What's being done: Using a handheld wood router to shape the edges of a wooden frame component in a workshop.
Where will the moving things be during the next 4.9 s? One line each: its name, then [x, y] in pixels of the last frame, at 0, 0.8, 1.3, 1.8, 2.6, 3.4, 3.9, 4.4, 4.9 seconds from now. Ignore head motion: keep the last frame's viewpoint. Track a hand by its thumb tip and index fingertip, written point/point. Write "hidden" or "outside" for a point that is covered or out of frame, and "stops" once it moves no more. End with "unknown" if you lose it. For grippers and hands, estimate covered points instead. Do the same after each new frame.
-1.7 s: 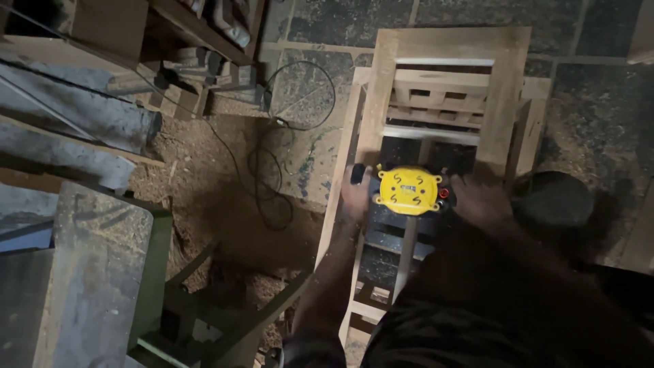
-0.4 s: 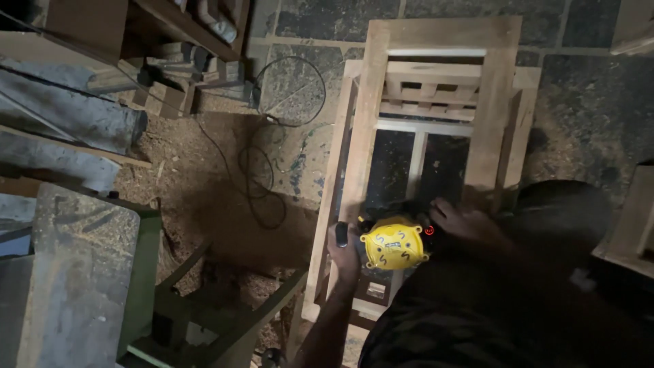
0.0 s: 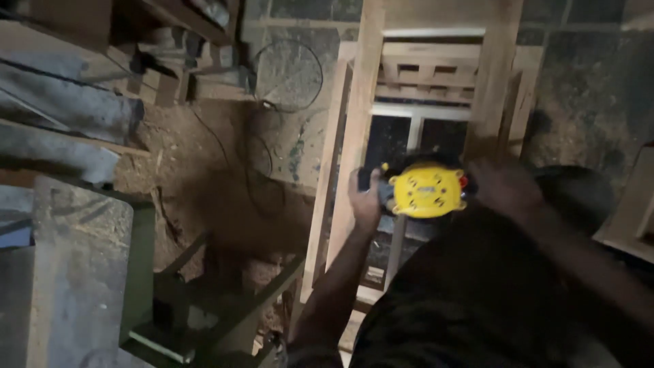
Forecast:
yellow and black wood router: [425, 190] [416, 215] [418, 200] [423, 182] [430, 154] [430, 127] [429, 112] [425, 111] [424, 108]
left hand: [374, 177]/[367, 176] [370, 192]/[363, 189] [373, 173]/[364, 171] [376, 155]/[368, 150] [381, 126]/[372, 123] [384, 101]/[376, 96] [388, 85]/[382, 80] stops
right hand: [473, 194]/[473, 177] [468, 212]/[460, 186] [474, 196]/[470, 178] [474, 177]/[474, 168] [480, 158]/[475, 138] [460, 148]/[480, 115] [466, 142]/[479, 110] [467, 129]/[480, 113] [470, 129]/[482, 107]

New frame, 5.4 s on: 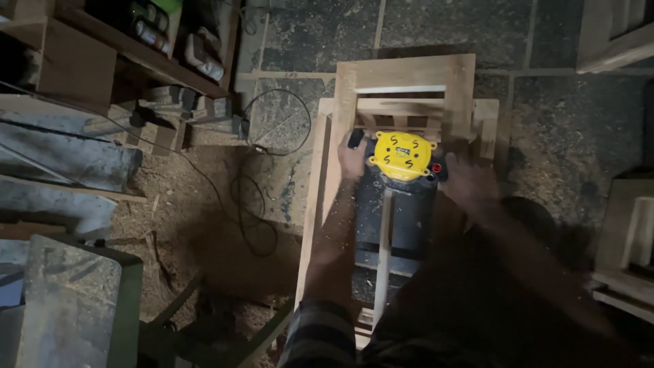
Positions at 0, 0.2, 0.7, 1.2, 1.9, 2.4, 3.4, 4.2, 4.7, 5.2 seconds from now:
yellow and black wood router: [403, 157] [408, 158] [429, 158] [449, 157] [450, 165] [447, 198] [454, 201] [448, 198] [450, 194] [448, 212]
left hand: [367, 136]/[363, 133] [371, 135]/[367, 133] [389, 133]/[384, 129] [405, 130]/[400, 125] [408, 139]/[401, 134] [403, 171]/[397, 161] [349, 262]/[321, 249] [403, 167]/[394, 156] [405, 167]/[398, 163] [403, 183]/[396, 180]
right hand: [438, 184]/[452, 161] [442, 181]/[455, 163] [454, 183]/[471, 160] [477, 187]/[490, 162] [483, 194]/[493, 176] [474, 225]/[483, 201] [484, 211]/[490, 197] [490, 212]/[494, 205] [474, 213]/[491, 197] [486, 234]/[492, 212]

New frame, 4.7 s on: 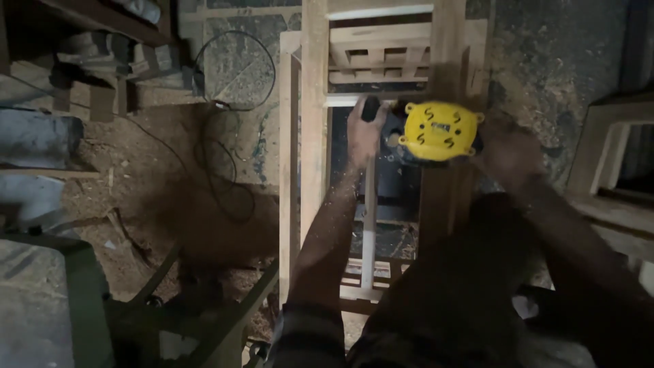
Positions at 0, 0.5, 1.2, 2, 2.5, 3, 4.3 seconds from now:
yellow and black wood router: [438, 132] [436, 153] [436, 180] [437, 216] [434, 183] [415, 185] [495, 158]
left hand: [386, 105]/[378, 101] [385, 125]/[377, 122] [387, 147]/[378, 144] [391, 182]/[384, 182] [389, 152]/[382, 148] [388, 155]/[384, 149] [428, 144]/[404, 131]
right hand: [464, 151]/[482, 131] [475, 173]/[482, 148] [468, 194]/[480, 178] [479, 224]/[483, 200] [475, 197]/[485, 179] [486, 193]/[486, 177] [547, 182]/[537, 164]

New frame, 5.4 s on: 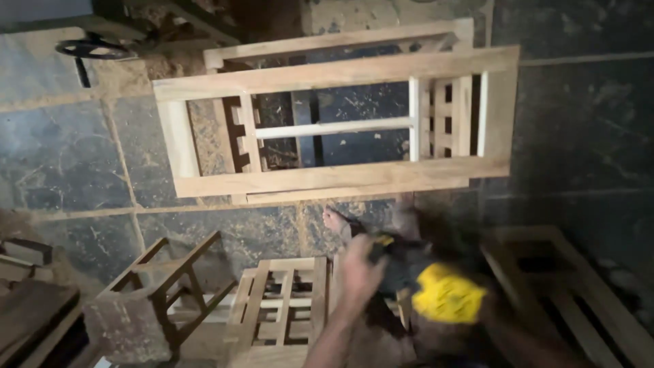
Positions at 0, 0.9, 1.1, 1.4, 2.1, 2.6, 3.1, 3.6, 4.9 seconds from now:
yellow and black wood router: [434, 284] [520, 136] [441, 161] [364, 184] [361, 157] [348, 149] [358, 152] [360, 164] [356, 170]
left hand: [387, 261]/[374, 242] [444, 155]/[423, 162] [365, 191]/[352, 190] [327, 203]/[320, 203] [323, 189]/[310, 189] [311, 191]/[298, 191] [323, 199]/[315, 201] [324, 191]/[322, 193] [325, 204]/[322, 209]
right hand: [489, 260]/[492, 247] [535, 143]/[525, 134] [480, 135]/[469, 128] [384, 150]/[370, 147] [377, 135]/[361, 125] [344, 126]/[325, 122] [376, 125]/[357, 118] [367, 143]/[352, 143] [358, 138]/[343, 139]

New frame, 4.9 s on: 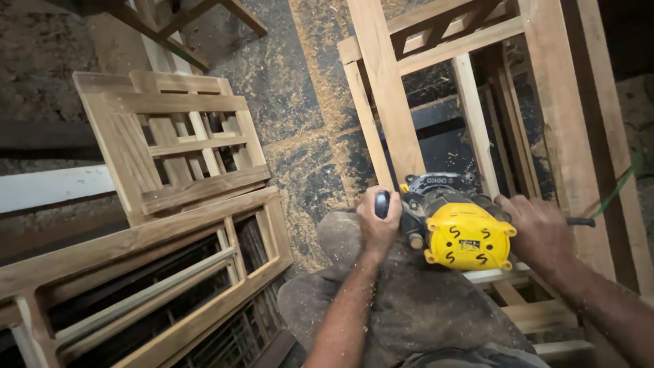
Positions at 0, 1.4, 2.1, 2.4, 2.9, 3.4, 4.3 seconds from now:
yellow and black wood router: [460, 228] [444, 150] [427, 102] [426, 87] [425, 65] [425, 54] [434, 51]
left hand: [396, 193]/[387, 190] [373, 125]/[365, 125] [363, 81]/[354, 82] [358, 71]/[350, 71] [353, 49]/[345, 53] [351, 41]/[343, 42] [358, 41]/[352, 47]
right hand: [505, 220]/[499, 199] [479, 154]/[486, 139] [471, 113]/[483, 91] [465, 101]/[479, 78] [467, 79]/[475, 61] [456, 73]/[468, 53] [458, 74]/[481, 51]

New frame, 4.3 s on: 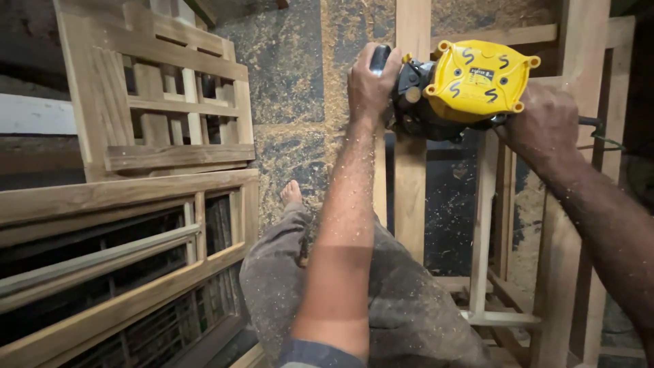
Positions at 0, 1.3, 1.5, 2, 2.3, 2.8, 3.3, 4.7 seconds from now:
yellow and black wood router: [470, 86] [530, 85] [539, 85] [556, 86] [562, 85] [556, 119] [550, 154] [529, 310]
left hand: [396, 51]/[387, 55] [449, 46]/[434, 48] [457, 47]/[440, 49] [472, 46]/[454, 46] [478, 45]/[460, 46] [488, 71]/[466, 66] [489, 106]/[468, 100] [490, 255]/[473, 243]
right hand: [485, 116]/[515, 100] [535, 121]/[565, 99] [545, 125]/[574, 104] [561, 126]/[585, 106] [568, 128]/[587, 113] [555, 148]/[586, 134] [563, 180]/[585, 167] [530, 331]/[556, 311]

